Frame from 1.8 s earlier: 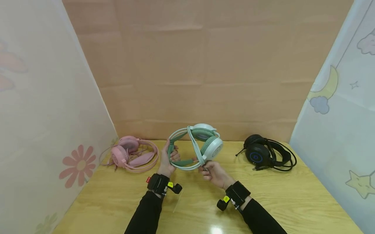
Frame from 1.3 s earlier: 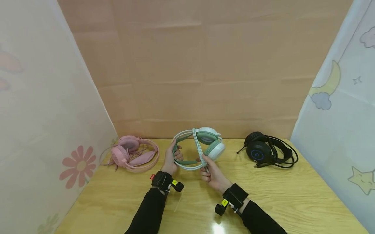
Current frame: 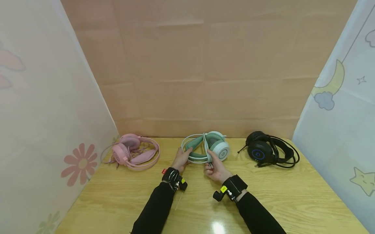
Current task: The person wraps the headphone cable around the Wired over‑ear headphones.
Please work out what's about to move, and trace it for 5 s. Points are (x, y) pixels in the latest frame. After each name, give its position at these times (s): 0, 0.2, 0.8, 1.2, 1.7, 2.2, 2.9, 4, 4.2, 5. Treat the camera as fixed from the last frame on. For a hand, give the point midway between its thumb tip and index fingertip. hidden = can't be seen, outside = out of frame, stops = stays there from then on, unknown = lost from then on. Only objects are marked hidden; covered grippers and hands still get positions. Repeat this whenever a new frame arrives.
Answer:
pink wired headphones: (135, 151) (135, 151) (135, 151) (135, 151) (135, 152) (135, 150) (137, 152) (154, 150) (161, 152) (181, 146)
left hand: (192, 147) (188, 147) (183, 150) (172, 151) (155, 160) (152, 162) (157, 164) (170, 161) (179, 164) (204, 165)
right hand: (211, 156) (211, 159) (223, 163) (220, 164) (217, 163) (211, 165) (194, 166) (173, 151) (174, 152) (202, 145)

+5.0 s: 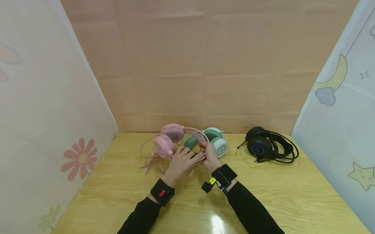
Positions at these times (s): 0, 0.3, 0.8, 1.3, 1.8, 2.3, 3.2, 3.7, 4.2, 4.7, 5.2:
pink wired headphones: (180, 142) (195, 140) (208, 140) (210, 137) (214, 134) (215, 133) (213, 131) (207, 131) (205, 132) (209, 126) hidden
left hand: (203, 161) (198, 151) (177, 139) (179, 140) (187, 143) (195, 146) (192, 141) (200, 146) (204, 145) (202, 149) unknown
right hand: (202, 141) (218, 137) (234, 135) (237, 135) (241, 133) (241, 133) (237, 134) (231, 135) (230, 134) (235, 126) unknown

